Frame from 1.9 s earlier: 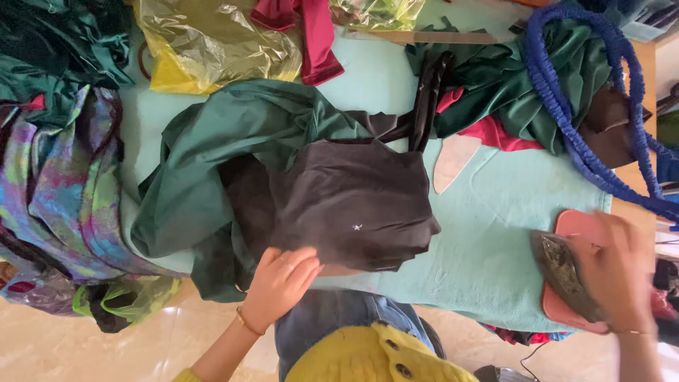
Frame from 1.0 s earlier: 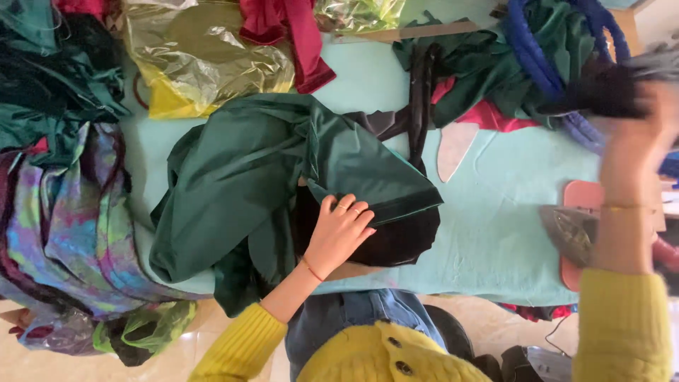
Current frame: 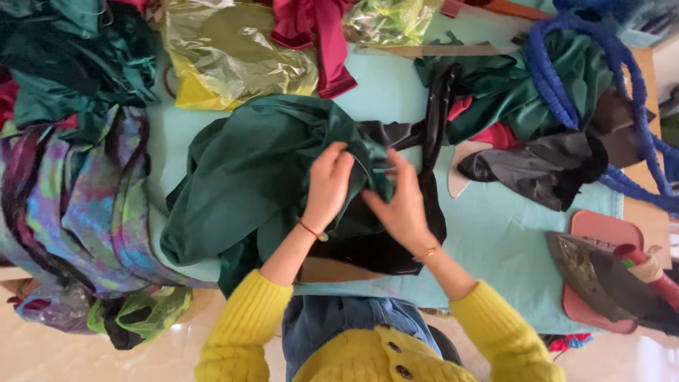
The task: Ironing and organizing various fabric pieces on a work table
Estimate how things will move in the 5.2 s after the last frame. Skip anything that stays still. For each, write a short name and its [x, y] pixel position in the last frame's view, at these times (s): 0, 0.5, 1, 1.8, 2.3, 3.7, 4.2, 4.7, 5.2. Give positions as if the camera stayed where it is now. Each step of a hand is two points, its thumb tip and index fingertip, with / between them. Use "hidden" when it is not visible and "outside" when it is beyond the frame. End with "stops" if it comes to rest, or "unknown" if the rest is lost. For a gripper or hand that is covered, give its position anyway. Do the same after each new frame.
black pressing cloth: [539, 168] [539, 168] [539, 168] [539, 168] [539, 168] [454, 279] [445, 306] [399, 276] [422, 229]
long dark green garment: [271, 175] [263, 180] [290, 148] [287, 175] [287, 176] [240, 177] stops
left hand: [349, 154]/[352, 147] [236, 143]/[235, 130] unknown
right hand: [370, 194]/[390, 151] [393, 183]/[384, 169] [520, 38]/[530, 24] [446, 233]/[443, 216] [406, 262]/[404, 227] [467, 280]/[463, 277] [470, 304]/[465, 313] [541, 262]/[542, 270] [488, 200]/[479, 194]

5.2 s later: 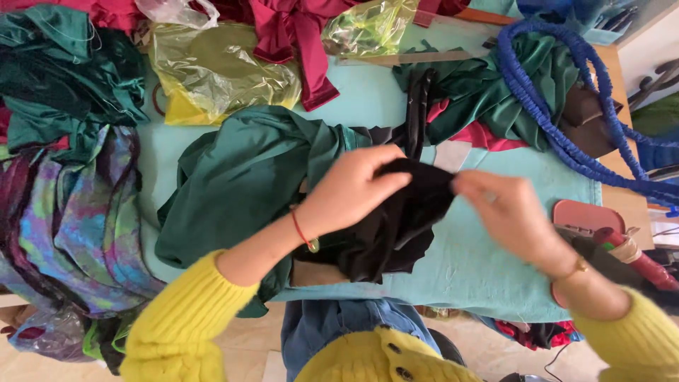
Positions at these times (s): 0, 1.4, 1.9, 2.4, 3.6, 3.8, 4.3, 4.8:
steam iron with red handle: [621, 262] [621, 262] [597, 252] [532, 251] [368, 232] stops
black pressing cloth: [398, 218] [374, 203] [374, 205] [366, 197] stops
left hand: [407, 179]/[407, 179] [356, 266]/[353, 247] [362, 267]/[353, 228] [326, 271]/[311, 241] [306, 269]/[292, 247] [306, 269]/[291, 246] [302, 268]/[287, 243] [300, 271]/[287, 245]
right hand: [463, 189]/[454, 185] [398, 254]/[396, 222] [545, 239]/[580, 215] [535, 249]/[536, 230] [372, 260]/[390, 232] [372, 253]/[390, 231] [370, 253]/[388, 230] [373, 261]/[389, 231]

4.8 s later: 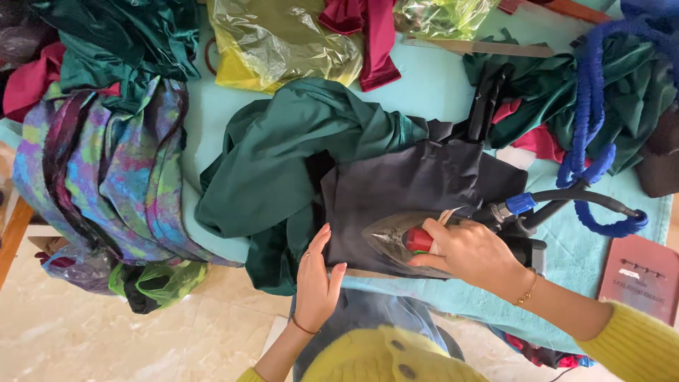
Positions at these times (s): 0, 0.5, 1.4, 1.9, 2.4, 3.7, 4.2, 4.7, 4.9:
steam iron with red handle: [432, 244] [433, 242] [469, 262] [620, 304] [661, 300] [599, 305] stops
black pressing cloth: [416, 193] [416, 193] [416, 193] [416, 193] [436, 201] [469, 198] stops
long dark green garment: [276, 161] [276, 161] [276, 161] [276, 161] [276, 161] [293, 171] [360, 158] [367, 133] [326, 133]
left hand: [339, 263]/[329, 233] [342, 266]/[332, 236] [363, 271]/[357, 251] [377, 265]/[375, 268] [404, 220]/[395, 221] [382, 215]/[378, 213] [293, 186]/[292, 164] [266, 162]/[249, 121] [346, 190]/[308, 114]
right hand: [414, 265]/[437, 238] [407, 249]/[435, 231] [427, 273]/[456, 251] [609, 276]/[612, 271] [665, 281]/[673, 288] [418, 222]/[386, 178] unknown

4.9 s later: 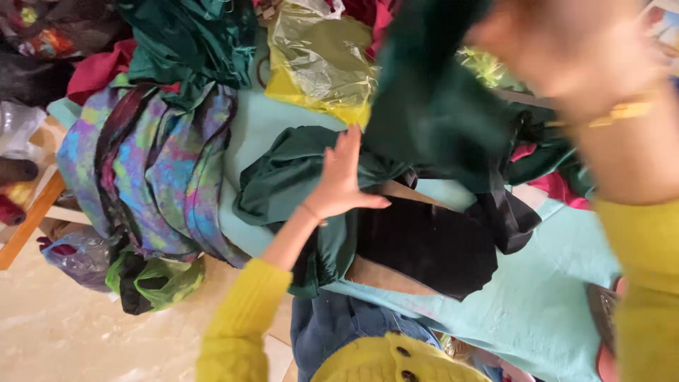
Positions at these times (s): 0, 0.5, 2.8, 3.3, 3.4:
long dark green garment: [371, 149] [292, 191] [271, 48] [337, 142] [341, 155]
left hand: [382, 202]/[357, 130] [197, 161]/[221, 127] outside [252, 122]/[274, 113] [269, 172]/[289, 152]
right hand: outside [335, 162]/[326, 123] [623, 52]/[617, 33] [638, 237]/[634, 216] [593, 248]/[600, 232]

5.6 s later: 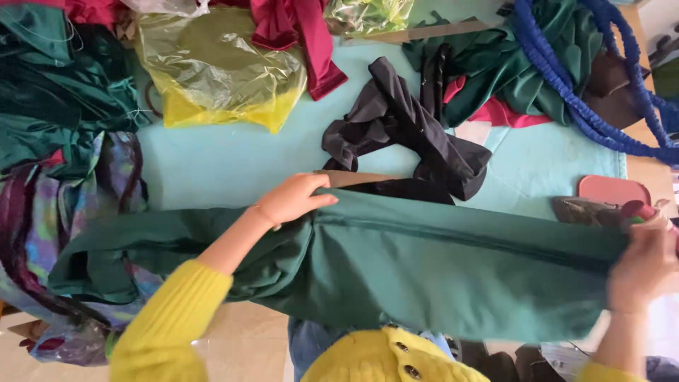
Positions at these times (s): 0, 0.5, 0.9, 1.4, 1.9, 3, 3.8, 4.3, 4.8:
black pressing cloth: [408, 127] [408, 127] [408, 127] [408, 127] [408, 127] [404, 127] [430, 151] [425, 130] [388, 198]
long dark green garment: [329, 255] [324, 248] [323, 240] [330, 235] [319, 227] [328, 231] [275, 233] stops
left hand: [335, 199]/[325, 195] [332, 185]/[306, 183] [316, 193]/[303, 185] [325, 181]/[318, 162] [375, 266]/[349, 242] [372, 235]/[358, 208] [401, 133]/[384, 125] [296, 118]/[325, 124] [373, 238]/[368, 206]
right hand: [642, 221]/[644, 221] [528, 210]/[535, 201] [460, 197]/[462, 205] [461, 194]/[464, 192] [329, 168]/[343, 170] [439, 176]/[445, 158] [483, 138]/[483, 123] [553, 158]/[551, 142] [431, 242]/[429, 210]

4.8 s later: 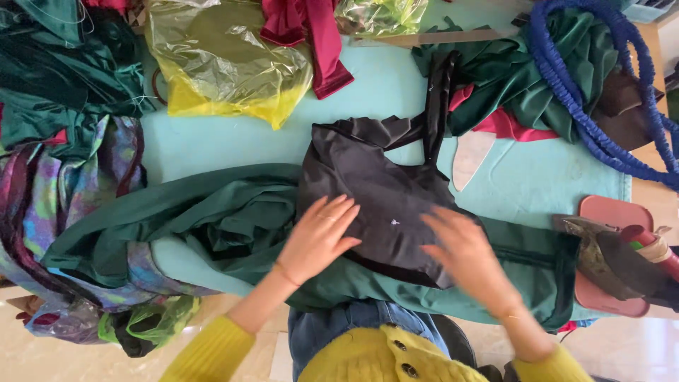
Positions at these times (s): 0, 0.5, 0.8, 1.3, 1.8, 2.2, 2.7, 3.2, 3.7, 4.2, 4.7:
steam iron with red handle: [624, 261] [624, 261] [620, 259] [523, 262] [356, 230] [360, 226] [370, 230] [397, 236] [372, 215] [377, 220] [410, 236]
black pressing cloth: [382, 202] [363, 181] stops
left hand: [364, 241]/[361, 209] [367, 242]/[351, 203] [389, 253]/[382, 219] [350, 236]/[330, 210] [299, 226]/[291, 210] [299, 225]/[292, 209] [298, 221]/[293, 209] [294, 223]/[294, 210] [290, 223]/[292, 208] [285, 224]/[287, 208] [302, 230]/[297, 216]
right hand: [423, 250]/[423, 217] [469, 236]/[489, 204] [635, 259]/[651, 247] [562, 244]/[536, 236] [346, 211]/[367, 197] [353, 215]/[376, 201] [359, 222]/[380, 203] [392, 242]/[409, 218] [344, 212]/[364, 197] [340, 216]/[362, 194] [367, 235]/[387, 213]

